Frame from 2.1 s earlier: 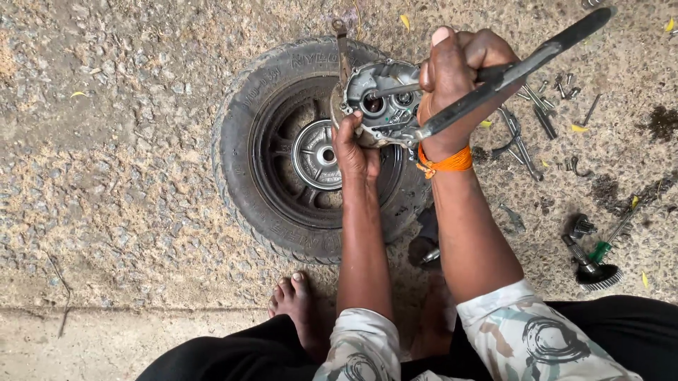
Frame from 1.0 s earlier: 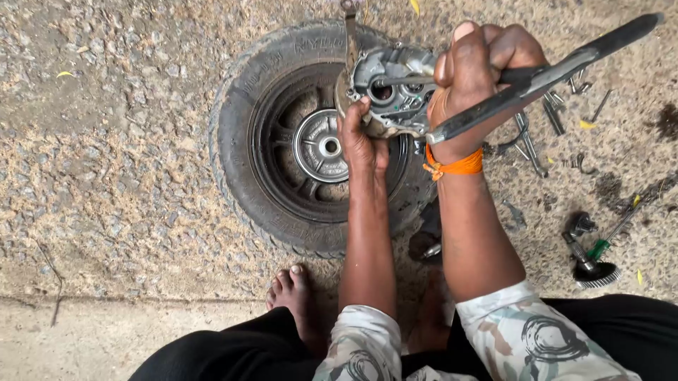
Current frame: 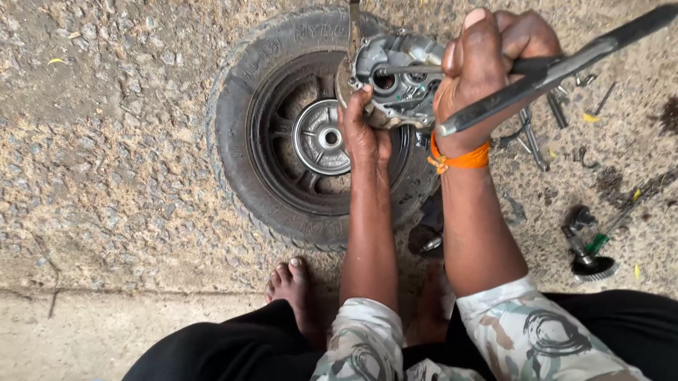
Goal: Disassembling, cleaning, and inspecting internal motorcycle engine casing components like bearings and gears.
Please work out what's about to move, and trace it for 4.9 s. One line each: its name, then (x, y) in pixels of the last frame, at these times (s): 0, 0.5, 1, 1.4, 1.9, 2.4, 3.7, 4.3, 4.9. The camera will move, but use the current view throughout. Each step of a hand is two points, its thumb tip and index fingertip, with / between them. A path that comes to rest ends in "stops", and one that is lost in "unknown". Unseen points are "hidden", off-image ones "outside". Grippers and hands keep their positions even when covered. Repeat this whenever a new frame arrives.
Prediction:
metal gearbox casing: (390, 79) (391, 81) (392, 85) (392, 75) (395, 83) (396, 91) (485, 100) (532, 83) (563, 63)
long metal pry tool: (540, 74) (539, 78) (540, 86) (546, 69) (547, 73) (492, 96) (551, 92) hidden hidden
left hand: (365, 96)/(359, 84) (366, 93)/(360, 79) (367, 94)/(359, 85) (367, 95)/(361, 82) (367, 95)/(363, 82) (382, 98)/(371, 80) (503, 120)/(483, 89) (556, 147)/(555, 77) (547, 154)/(527, 93)
right hand: (482, 26)/(504, 74) (483, 24)/(501, 74) (483, 31)/(500, 77) (490, 22)/(505, 69) (492, 23)/(510, 71) (444, 55)/(459, 93) (565, 95)/(557, 98) unknown

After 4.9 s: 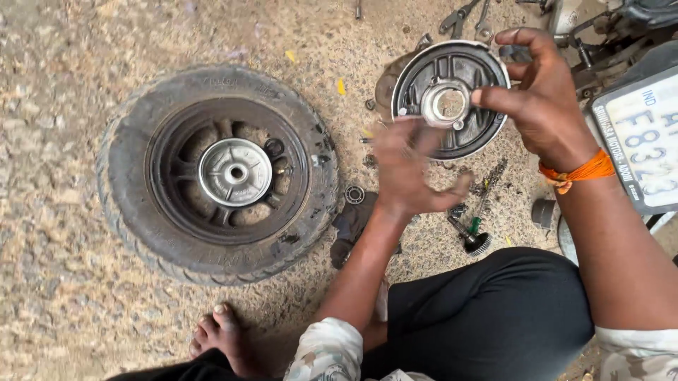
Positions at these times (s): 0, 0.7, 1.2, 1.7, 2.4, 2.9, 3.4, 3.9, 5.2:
metal gearbox casing: (445, 99) (344, 123) (337, 123) (340, 120) (353, 112) (347, 113) (346, 126) (368, 115) (336, 133)
dark brown cloth rag: (354, 224) (354, 224) (399, 210) (467, 170) (360, 184) (368, 151) (443, 144) (380, 144) (368, 160)
left hand: (459, 164)/(430, 125) (303, 128)/(316, 112) (306, 125)/(305, 112) (326, 117)/(308, 106) (368, 107)/(342, 110) (359, 114)/(335, 123) (339, 106)/(319, 105) (381, 118)/(357, 123) (331, 120)/(309, 116)
right hand: (476, 102)/(500, 43) (407, 151)/(403, 144) (421, 187)/(420, 189) (479, 149)/(474, 138) (361, 180)/(358, 160) (367, 174)/(357, 156) (468, 129)/(459, 126) (380, 176)/(372, 166) (380, 171)/(363, 149)

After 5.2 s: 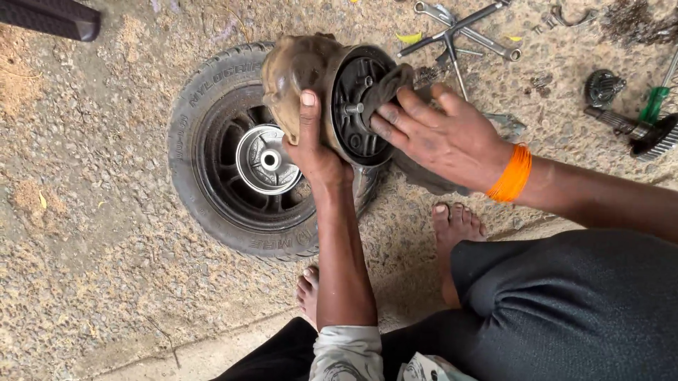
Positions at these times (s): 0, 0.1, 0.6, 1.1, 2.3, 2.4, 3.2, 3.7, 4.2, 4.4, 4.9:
metal gearbox casing: (334, 99) (334, 97) (328, 93) (339, 92) (350, 96) (340, 90) (341, 106) (329, 89) (333, 102) (324, 102) (331, 104)
dark brown cloth rag: (400, 111) (403, 106) (390, 77) (397, 93) (408, 106) (406, 108) (437, 135) (389, 155) (408, 131) (388, 113) (418, 145)
left hand: (306, 99)/(303, 82) (308, 97)/(306, 82) (318, 120)/(299, 98) (344, 130)/(309, 116) (343, 121)/(326, 105) (330, 129)/(305, 100) (270, 111)/(294, 82) (284, 144)/(286, 97) (297, 104)/(290, 83) (290, 101)/(288, 83) (269, 98)/(289, 81)
right hand: (407, 135)/(376, 111) (410, 135)/(378, 113) (391, 157)/(374, 95) (380, 181)/(359, 106) (400, 172)/(378, 127) (394, 167)/(366, 129) (451, 140)/(424, 103) (401, 163)/(383, 100) (413, 132)/(372, 104) (406, 136)/(367, 105) (418, 104)/(366, 90)

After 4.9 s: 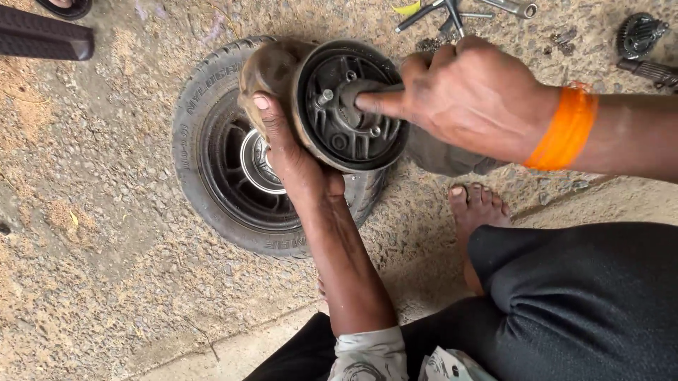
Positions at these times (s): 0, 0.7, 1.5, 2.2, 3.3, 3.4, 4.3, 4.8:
metal gearbox casing: (328, 104) (321, 105) (310, 113) (287, 120) (282, 121) (284, 123) (321, 117) (322, 110)
dark brown cloth rag: (424, 143) (383, 131) (370, 155) (340, 187) (349, 184) (342, 146) (516, 117) (422, 119)
left hand: (261, 104)/(287, 81) (269, 111)/(285, 87) (241, 173)/(250, 124) (224, 194)/(229, 134) (210, 198)/(201, 142) (209, 190)/(219, 119) (228, 172)/(254, 110) (246, 136)/(273, 89)
right hand: (423, 99)/(365, 87) (413, 149)/(386, 105) (402, 197)/(371, 134) (364, 238)/(319, 148) (361, 228)/(342, 142) (391, 172)/(340, 133) (562, 71)/(555, 80) (422, 123)/(413, 102)

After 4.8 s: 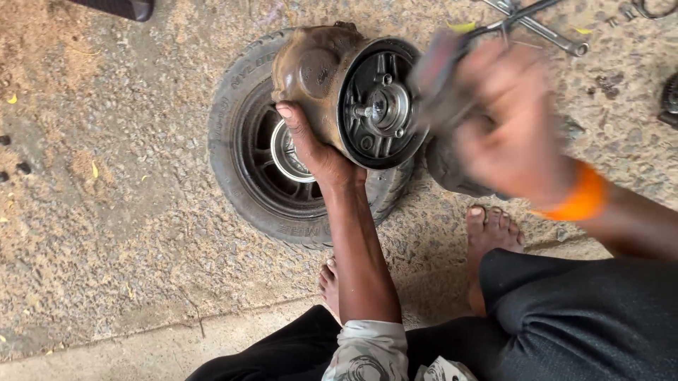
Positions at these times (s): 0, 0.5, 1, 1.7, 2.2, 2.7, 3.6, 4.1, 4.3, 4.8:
metal gearbox casing: (352, 97) (361, 92) (393, 69) (374, 76) (350, 70) (352, 71) (346, 68) (346, 71) (348, 72) (355, 76)
dark brown cloth rag: (450, 111) (418, 121) (428, 168) (440, 116) (426, 113) (427, 102) (439, 134) (435, 137) (442, 123) (467, 144)
left hand: (278, 113)/(307, 74) (320, 87)/(337, 87) (424, 3)/(404, 12) (376, 38)/(357, 61) (350, 21)/(333, 60) (341, 24)/(338, 58) (334, 28)/(336, 66) (332, 29)/(333, 63) (328, 36)/(332, 69) (306, 39)/(319, 74)
right hand: (450, 115)/(444, 93) (425, 146)/(402, 124) (422, 163)/(388, 117) (404, 139)/(383, 112) (389, 152)/(375, 116) (372, 126)/(373, 112) (389, 86)/(388, 83) (377, 110)/(374, 103) (450, 67)/(419, 66) (522, 106)/(527, 101)

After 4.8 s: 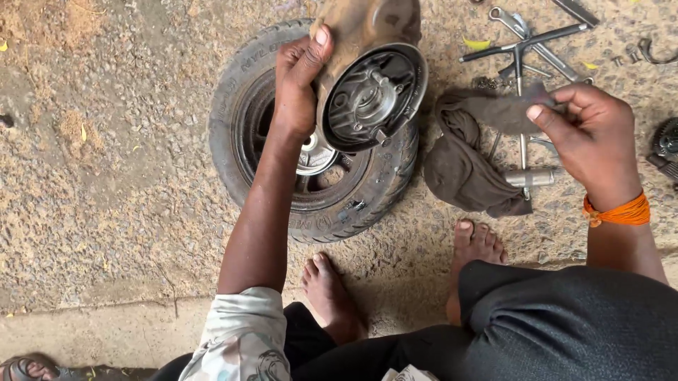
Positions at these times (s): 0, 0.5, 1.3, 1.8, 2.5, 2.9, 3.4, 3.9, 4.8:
metal gearbox casing: (371, 74) (373, 87) (362, 86) (360, 89) (358, 90) (355, 78) (344, 71) (355, 80) (363, 87)
dark brown cloth rag: (477, 148) (436, 134) (434, 121) (444, 123) (409, 105) (442, 108) (427, 112) (433, 115) (439, 108)
left hand: (322, 33)/(332, 69) (376, 38)/(361, 80) (366, 40)/(348, 78) (356, 43)/(348, 78) (350, 48)/(342, 86) (351, 42)/(336, 81) (337, 37)/(324, 46) (345, 43)/(339, 70) (342, 42)/(342, 74)
right hand: (537, 113)/(541, 108) (428, 142)/(432, 135) (441, 122)/(440, 119) (384, 139)/(380, 125) (392, 106)/(398, 97) (380, 131)/(377, 113) (457, 81)/(441, 83) (421, 85)/(389, 90) (389, 150)/(372, 121)

